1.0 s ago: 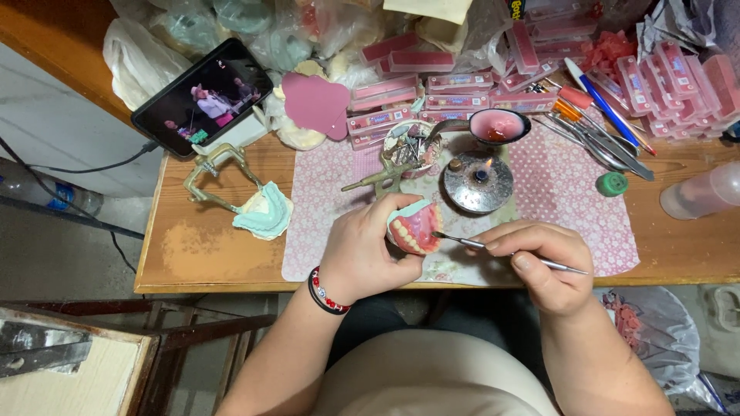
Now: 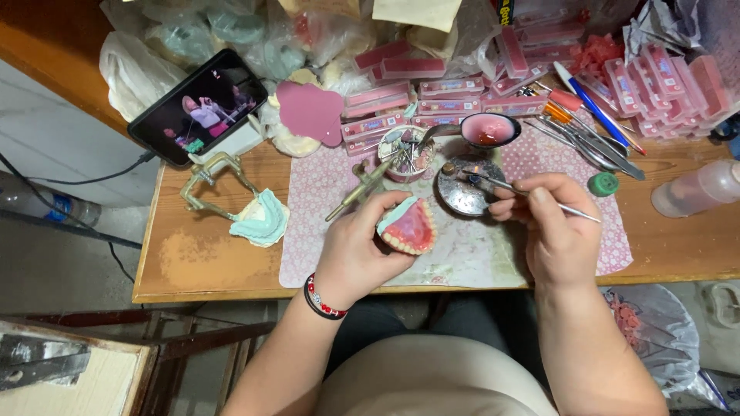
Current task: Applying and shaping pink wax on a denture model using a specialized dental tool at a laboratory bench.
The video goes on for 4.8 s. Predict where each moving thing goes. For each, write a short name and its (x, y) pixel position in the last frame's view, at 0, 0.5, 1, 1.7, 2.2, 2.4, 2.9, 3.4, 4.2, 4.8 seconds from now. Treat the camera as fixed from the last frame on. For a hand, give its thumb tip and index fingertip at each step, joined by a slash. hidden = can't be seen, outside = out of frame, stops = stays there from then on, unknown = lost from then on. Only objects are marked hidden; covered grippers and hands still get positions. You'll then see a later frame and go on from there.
slim metal wax carving tool: (530, 195) (537, 198) (538, 197) (538, 199) (539, 198) (541, 198) (537, 199) (495, 264) (492, 260) (499, 266)
left hand: (411, 250)/(408, 195) (415, 247)/(410, 183) (416, 248)/(407, 184) (406, 243)/(408, 180) (401, 245)/(410, 182) (406, 243)/(411, 182) (404, 247)/(410, 183) (407, 247)/(413, 185) (408, 251)/(414, 188) (409, 248)/(419, 187)
right hand: (534, 192)/(517, 187) (535, 194)/(526, 185) (541, 193)/(526, 185) (546, 196)/(528, 188) (548, 196)/(530, 189) (549, 195)/(530, 189) (546, 196)/(527, 190) (505, 276)/(474, 261) (503, 268)/(471, 257) (506, 275)/(476, 262)

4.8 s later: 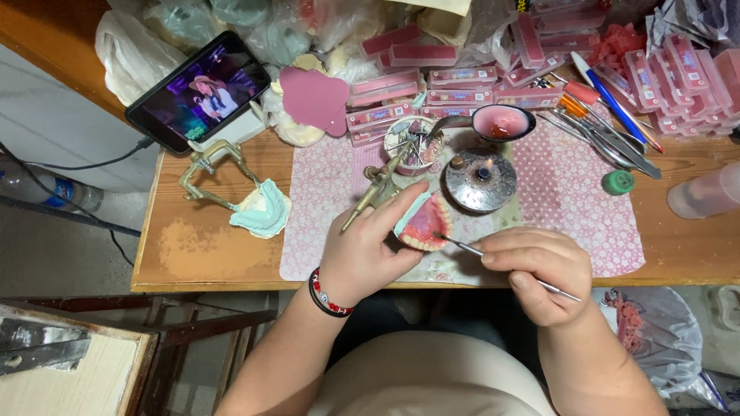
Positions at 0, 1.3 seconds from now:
right hand: (517, 278)/(484, 262) (512, 263)/(485, 254)

